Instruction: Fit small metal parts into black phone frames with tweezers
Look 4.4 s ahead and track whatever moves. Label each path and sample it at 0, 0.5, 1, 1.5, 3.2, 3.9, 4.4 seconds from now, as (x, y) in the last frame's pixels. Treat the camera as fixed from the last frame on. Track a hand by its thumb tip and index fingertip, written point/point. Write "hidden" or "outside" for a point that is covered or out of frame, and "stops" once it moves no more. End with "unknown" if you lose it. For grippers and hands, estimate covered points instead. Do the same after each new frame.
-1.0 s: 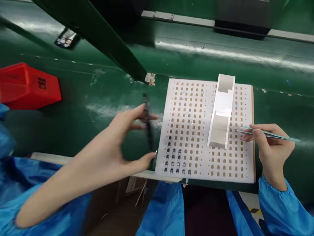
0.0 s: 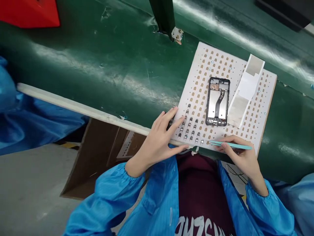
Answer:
black phone frame: (217, 102) (217, 102) (217, 102) (217, 102) (217, 102) (222, 108) (220, 108)
light blue tweezers: (231, 145) (237, 150) (237, 150) (240, 156) (250, 89) (250, 88) (275, 96)
small metal part: (202, 142) (202, 142) (202, 142) (213, 155) (230, 80) (232, 79) hidden
left hand: (187, 144)/(187, 117) (198, 147)/(195, 127) (198, 145)/(196, 130) (208, 150)/(214, 152) (148, 111)/(164, 104) (215, 89)/(224, 86) (214, 89)/(221, 88)
right hand: (222, 144)/(218, 143) (226, 148)/(225, 148) (226, 147)/(225, 148) (233, 154)/(231, 154) (241, 81)/(238, 88) (241, 79)/(238, 87) (269, 90)/(263, 94)

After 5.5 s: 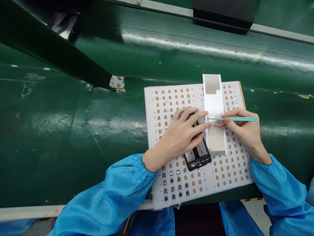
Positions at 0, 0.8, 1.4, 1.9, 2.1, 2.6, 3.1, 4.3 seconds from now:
black phone frame: (196, 146) (191, 142) stops
light blue tweezers: (233, 119) (209, 106) (210, 106) (212, 109) (213, 112) (213, 115) (210, 120) (190, 123)
left hand: (204, 132)/(210, 126) (177, 119)/(183, 114) (178, 120)/(187, 113) (177, 122)/(190, 114) (178, 122)/(189, 115) (178, 121)/(188, 115) stops
right hand: (221, 118)/(222, 118) (195, 109)/(200, 109) (195, 110)/(200, 110) (197, 112)/(201, 111) (198, 114)/(201, 114) (201, 117)/(199, 117) (201, 119)/(195, 121) (190, 130)/(189, 130)

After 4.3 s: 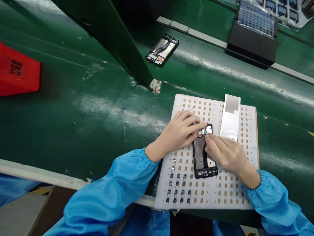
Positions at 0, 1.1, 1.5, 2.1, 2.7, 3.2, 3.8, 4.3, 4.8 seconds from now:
black phone frame: (205, 151) (304, 129) (289, 88) (276, 98) stops
black phone frame: (162, 50) (162, 50) (162, 50) (186, 52) (201, 152) (194, 150) stops
light blue tweezers: (208, 134) (306, 151) (303, 151) (299, 152) (287, 171) (197, 160) (199, 159) (197, 160) (200, 175)
small metal part: (174, 161) (174, 161) (174, 161) (174, 161) (174, 161) (174, 161) (174, 161) (177, 161) (176, 178)
left hand: (198, 129)/(206, 125) (243, 116)/(238, 86) (258, 84)/(255, 72) (192, 63)/(179, 49) (198, 152)/(213, 161) (176, 175)/(174, 159) (176, 175)/(173, 158) (176, 176)/(174, 159) (167, 181)/(173, 180)
right hand: (207, 141)/(205, 140) (303, 147)/(295, 140) unknown

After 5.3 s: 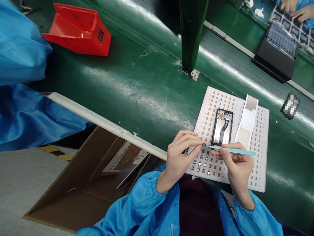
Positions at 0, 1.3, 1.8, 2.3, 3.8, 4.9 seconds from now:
light blue tweezers: (232, 150) (247, 120) (246, 121) (281, 129) (252, 116) (247, 116)
small metal part: (204, 144) (232, 113) (234, 111) hidden hidden hidden
right hand: (220, 147)/(222, 148) (239, 114)/(238, 117) (239, 113)/(238, 118) (267, 123)/(266, 125) (244, 111)/(242, 115) (239, 112)/(238, 116)

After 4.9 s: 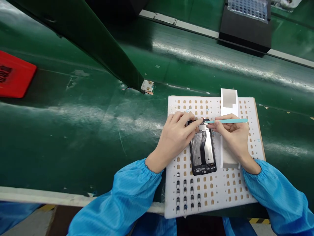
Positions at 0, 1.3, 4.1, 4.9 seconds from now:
light blue tweezers: (227, 121) (225, 128) (261, 125) (295, 141)
right hand: (213, 120)/(216, 121) (213, 127)/(212, 126) (260, 119)/(248, 118) (285, 136)/(278, 130)

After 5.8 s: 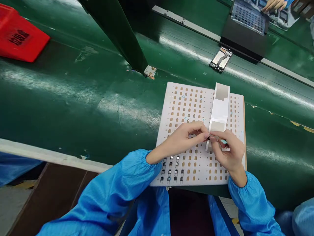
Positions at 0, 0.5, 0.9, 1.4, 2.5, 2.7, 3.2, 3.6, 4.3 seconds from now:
light blue tweezers: (222, 140) (223, 140) (219, 140) (219, 139) (218, 140) (219, 140) (218, 160) (219, 168) (226, 171)
small dark metal part: (209, 137) (210, 136) (208, 135) (209, 135) (208, 136) (209, 136) (212, 142) (212, 146) (211, 146)
left hand: (211, 136)/(210, 142) (210, 138)/(212, 140) (209, 135)/(208, 137) (207, 135)/(208, 137) (207, 135)/(207, 136) (207, 135)/(208, 136) (210, 141)/(214, 139) (213, 150)/(218, 147) (213, 151)/(216, 148)
right hand: (213, 137)/(210, 135) (216, 138)/(211, 136) (215, 138)/(210, 138) (216, 137)/(212, 138) (214, 138)/(210, 139) (215, 139)/(212, 140) (215, 147)/(213, 145) (217, 152)/(214, 148) (221, 151)/(220, 148)

